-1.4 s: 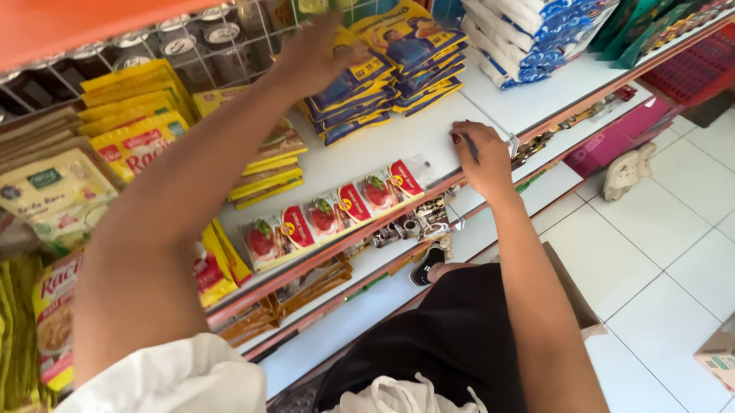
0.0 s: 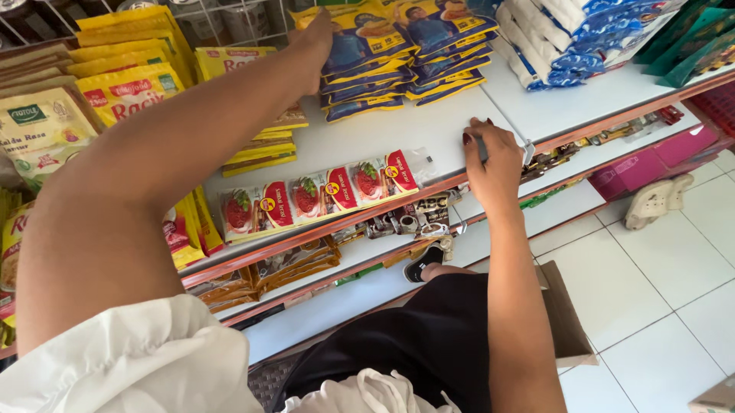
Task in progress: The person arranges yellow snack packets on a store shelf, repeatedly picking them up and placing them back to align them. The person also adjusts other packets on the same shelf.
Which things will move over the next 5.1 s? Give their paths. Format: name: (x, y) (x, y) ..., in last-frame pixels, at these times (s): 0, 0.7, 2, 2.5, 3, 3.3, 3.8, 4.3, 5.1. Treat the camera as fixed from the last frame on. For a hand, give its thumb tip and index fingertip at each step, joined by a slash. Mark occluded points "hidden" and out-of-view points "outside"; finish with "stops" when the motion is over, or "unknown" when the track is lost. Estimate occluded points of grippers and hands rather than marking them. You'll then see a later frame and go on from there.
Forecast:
stack of blue and yellow packets: (362, 57) (363, 77) stops
stack of yellow Racik seasoning packets: (255, 115) (255, 115) (240, 111) (242, 109) (249, 117) stops
right hand: (470, 141)/(468, 131) (472, 134)/(470, 124) (264, 125)/(285, 82) (267, 117)/(290, 81) (306, 101)/(300, 74) (330, 116)/(316, 92) (363, 172)/(346, 152) (448, 160)/(444, 143) (393, 200)/(369, 153)

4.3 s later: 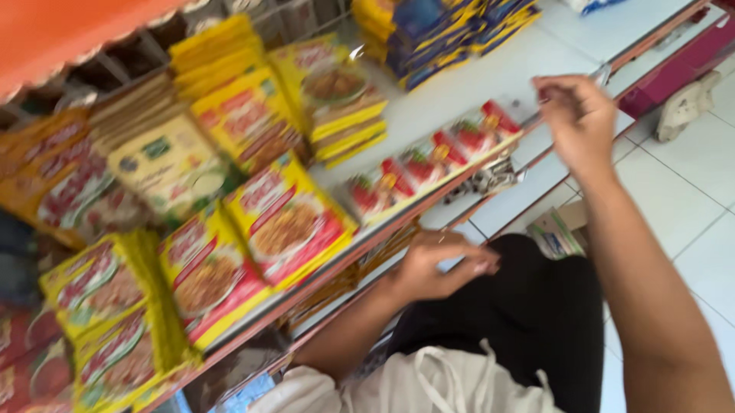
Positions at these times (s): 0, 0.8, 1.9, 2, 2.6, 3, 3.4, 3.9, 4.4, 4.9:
stack of yellow Racik seasoning packets: (333, 94) (333, 94) (333, 94) (333, 94) (353, 121) (358, 116) (355, 120) (356, 123) (359, 119) (375, 111)
strip of red and white sachets: (432, 161) (428, 162) (444, 125) (446, 124) (450, 124) (448, 126) (446, 129) (444, 132) (450, 126) (455, 131)
left hand: (484, 264)/(488, 262) (702, 111)/(686, 117) (383, 176)/(345, 178) (364, 165)/(325, 174) (357, 160)/(314, 165) (362, 159)/(323, 162) (351, 163)/(311, 162) (336, 155)/(304, 145) (339, 163)/(308, 150) (360, 166)/(320, 140)
right hand: (544, 103)/(540, 86) (484, 157)/(458, 115) (490, 122)/(475, 82) (492, 118)/(478, 79) (498, 118)/(485, 77) (494, 119)/(484, 78) (497, 122)/(485, 80) (498, 124)/(486, 82) (506, 112)/(497, 66) (378, 125)/(349, 87)

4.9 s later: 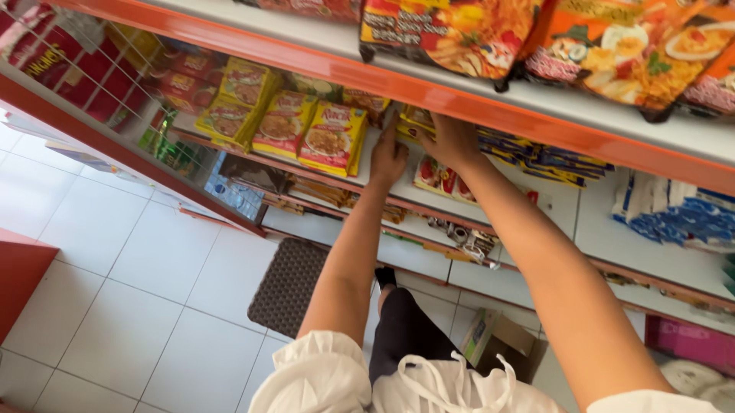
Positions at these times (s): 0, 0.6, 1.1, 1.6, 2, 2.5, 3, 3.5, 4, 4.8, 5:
stack of yellow Racik seasoning packets: (417, 122) (413, 121) (419, 121) (434, 122) stops
left hand: (401, 148)/(394, 111) (404, 149)/(397, 111) (403, 148)/(395, 112) (397, 167)/(393, 135) (398, 174)/(395, 147) (398, 175)/(397, 153) (411, 182)/(404, 155) (414, 179)/(400, 150) (413, 186)/(388, 154) (339, 164)/(312, 152) (343, 155)/(313, 144)
right hand: (419, 133)/(426, 98) (408, 116)/(413, 94) (412, 124)/(421, 87) (472, 213)/(481, 181) (469, 204)/(473, 173) (474, 209)/(493, 172) (522, 211)/(548, 195) (510, 209)/(530, 192) (511, 205)/(529, 187) (510, 205)/(533, 181) (511, 202)/(535, 179)

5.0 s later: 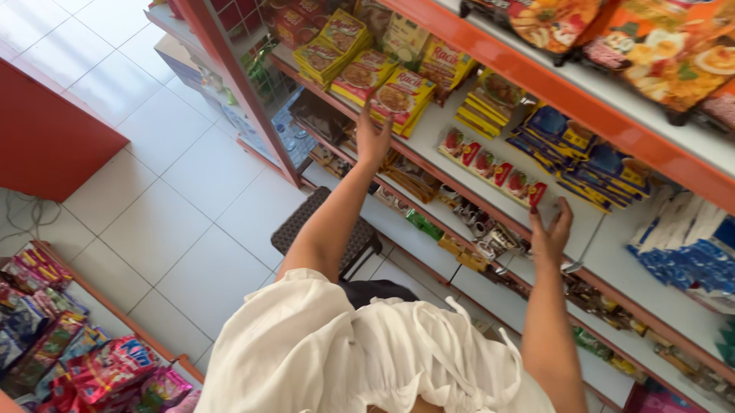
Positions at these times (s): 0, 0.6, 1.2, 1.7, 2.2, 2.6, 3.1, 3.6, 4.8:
small open cardboard box: (476, 349) (476, 349) (476, 349) (476, 349) (507, 405) (498, 406) (491, 401) stops
stack of blue and white bags: (685, 244) (685, 244) (685, 244) (685, 244) (685, 244) (685, 244) (685, 244) (684, 283) (663, 282)
left hand: (391, 117)/(368, 100) (395, 160)/(393, 148) (471, 266)/(473, 258) (470, 353)/(474, 348) (444, 352)/(449, 343) (457, 362)/(464, 353) (588, 331)/(593, 317) (661, 259)/(653, 243) (612, 260)/(608, 252)
right hand: (531, 209)/(562, 196) (530, 276)/(567, 276) outside outside (451, 411)/(467, 401) (466, 402)/(475, 400) (686, 363)/(690, 354) (700, 324)/(691, 307) (726, 324)/(689, 299)

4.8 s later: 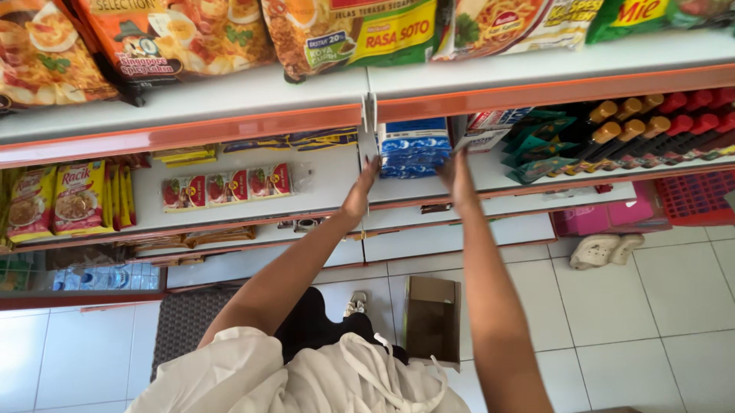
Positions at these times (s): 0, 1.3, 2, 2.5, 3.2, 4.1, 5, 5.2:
left hand: (366, 163)/(373, 153) (373, 128)/(380, 136) (365, 124)/(374, 125) (364, 135)/(362, 117) (387, 149)/(377, 120) (375, 99)/(380, 91) (376, 118)/(373, 108) (361, 119)/(368, 116)
right hand: (461, 148)/(445, 142) (456, 135)/(441, 129) (440, 135)/(426, 123) (434, 145)/(447, 118) (433, 120)/(434, 103) (433, 65)/(451, 49) (428, 92)/(440, 82) (457, 111)/(449, 108)

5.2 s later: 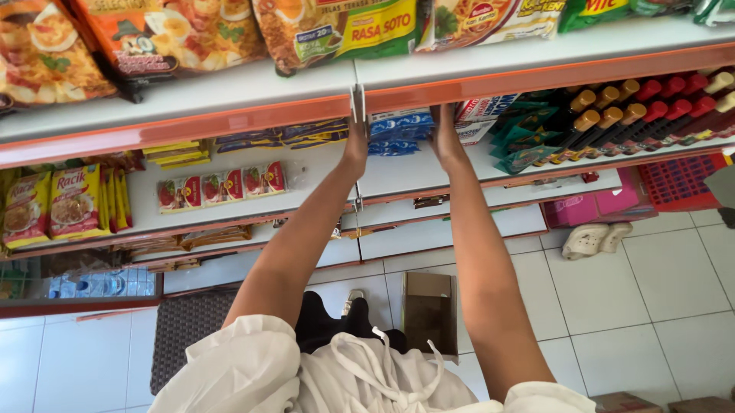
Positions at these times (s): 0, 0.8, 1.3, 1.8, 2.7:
stack of blue and white bags: (399, 132) (397, 133) (400, 128) (403, 129) (402, 116)
left hand: (353, 111)/(361, 109) (346, 129)/(364, 122) (366, 149)/(364, 137) (370, 153)/(366, 139) (370, 178)/(360, 156)
right hand: (447, 100)/(440, 97) (431, 123)/(422, 120) (416, 155)/(421, 133) (403, 164)/(418, 135) (445, 132)/(497, 116)

